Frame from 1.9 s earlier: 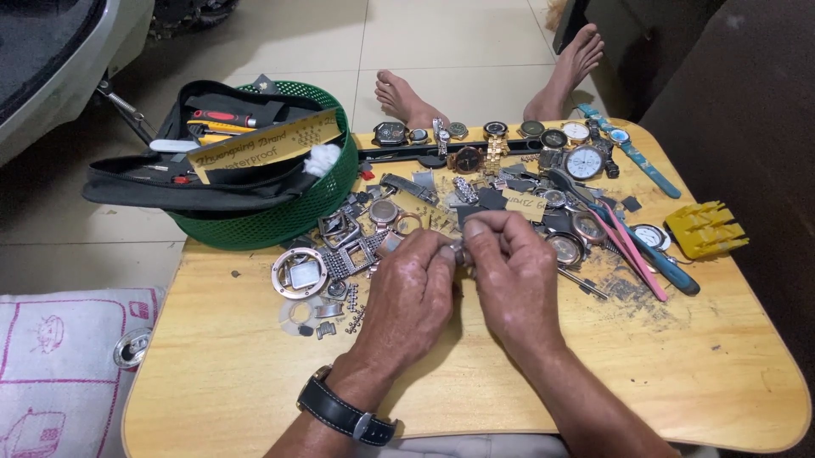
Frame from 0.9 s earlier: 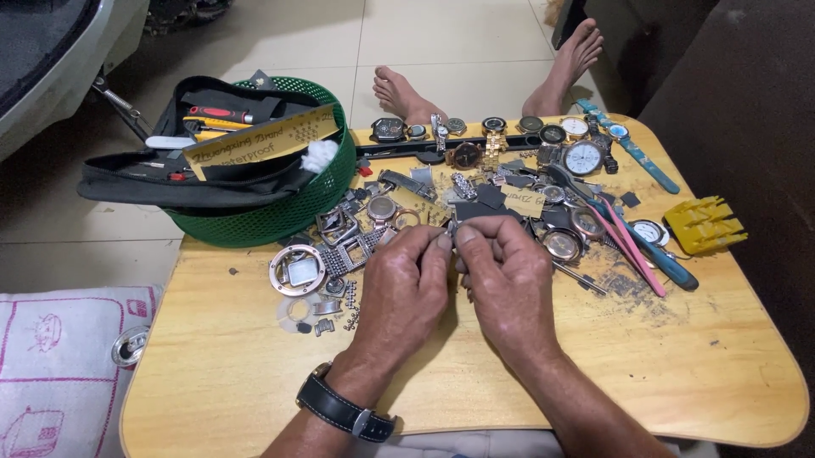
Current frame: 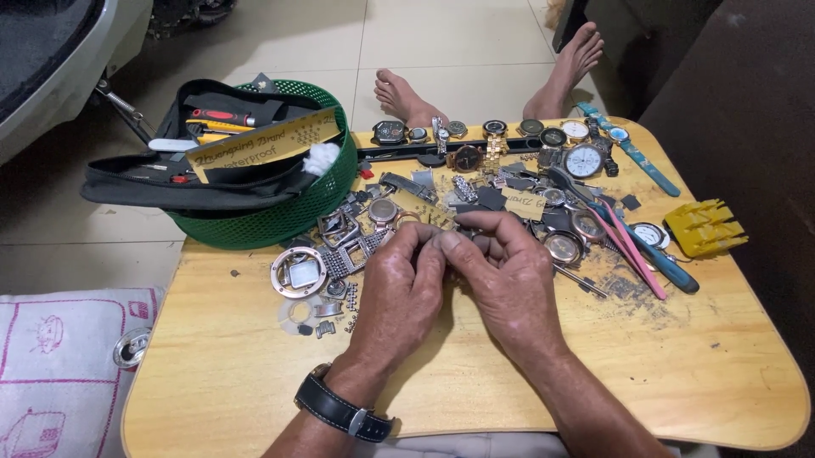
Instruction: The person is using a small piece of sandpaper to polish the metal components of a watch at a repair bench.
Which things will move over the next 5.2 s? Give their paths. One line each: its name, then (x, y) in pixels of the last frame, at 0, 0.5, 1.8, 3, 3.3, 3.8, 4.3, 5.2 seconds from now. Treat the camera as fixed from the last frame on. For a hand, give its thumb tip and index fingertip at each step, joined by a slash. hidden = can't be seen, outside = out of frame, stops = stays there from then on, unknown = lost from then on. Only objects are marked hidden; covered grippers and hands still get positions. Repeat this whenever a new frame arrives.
small dark gray sandpaper piece: (466, 232) (470, 232) (459, 231) (448, 240) (449, 234) (455, 234) stops
right hand: (446, 237)/(458, 218) (459, 233)/(473, 209) (467, 231)/(463, 213) (452, 245)/(451, 223) (456, 240)/(453, 219) (458, 240)/(453, 218) (461, 230)/(457, 215) (467, 232)/(459, 223)

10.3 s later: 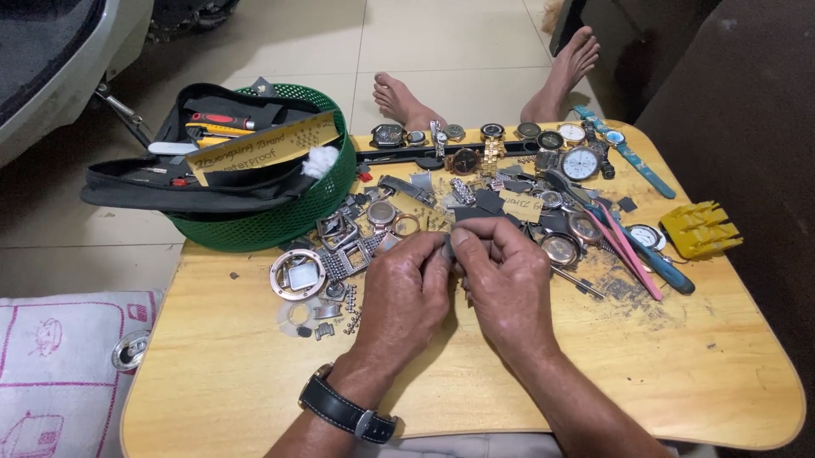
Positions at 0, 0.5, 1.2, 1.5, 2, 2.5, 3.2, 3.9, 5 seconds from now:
small dark gray sandpaper piece: (450, 244) (454, 237) (458, 232) (455, 235) (462, 231) (456, 235) (451, 237) (449, 236) (463, 233)
small silver metal watch part: (452, 258) (453, 249) (453, 244) (454, 248) (457, 250) (453, 247) (448, 247) (444, 240) (456, 247)
left hand: (444, 251)/(461, 242) (443, 250)/(461, 245) (436, 252)/(456, 252) (436, 248)/(457, 248) (439, 250)/(457, 248) (435, 249)/(458, 251) (439, 250)/(462, 250) (429, 247)/(457, 244) (446, 253)/(459, 262)
right hand: (459, 238)/(453, 230) (464, 236)/(456, 228) (470, 230)/(462, 222) (465, 232)/(459, 227) (477, 225)/(471, 218) (467, 233)/(460, 226) (459, 232)/(453, 224) (459, 234)/(451, 228) (471, 225)/(464, 223)

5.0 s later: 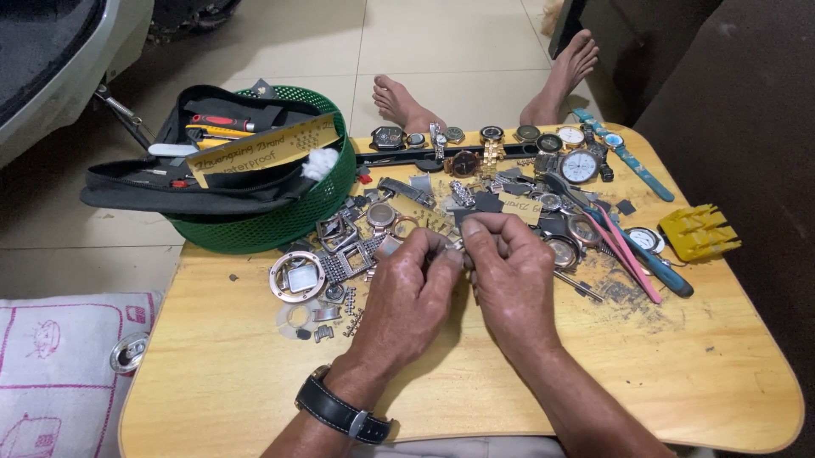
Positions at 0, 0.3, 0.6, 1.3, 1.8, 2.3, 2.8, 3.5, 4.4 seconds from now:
left hand: (447, 254)/(460, 263) (443, 250)/(464, 263) (444, 251)/(461, 255) (446, 250)/(460, 253) (445, 249)/(462, 251) (446, 249)/(461, 249) stops

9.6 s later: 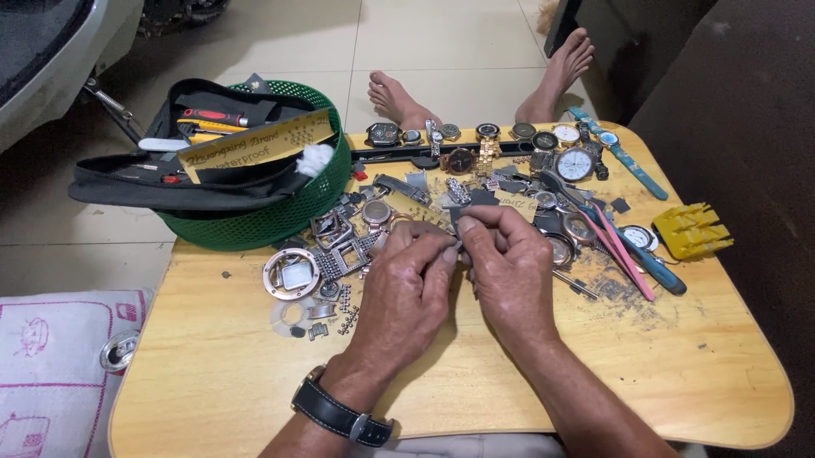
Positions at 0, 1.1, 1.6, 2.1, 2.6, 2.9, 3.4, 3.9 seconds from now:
left hand: (446, 248)/(460, 245) (438, 247)/(457, 247) (432, 242)/(453, 248) (434, 244)/(453, 257) stops

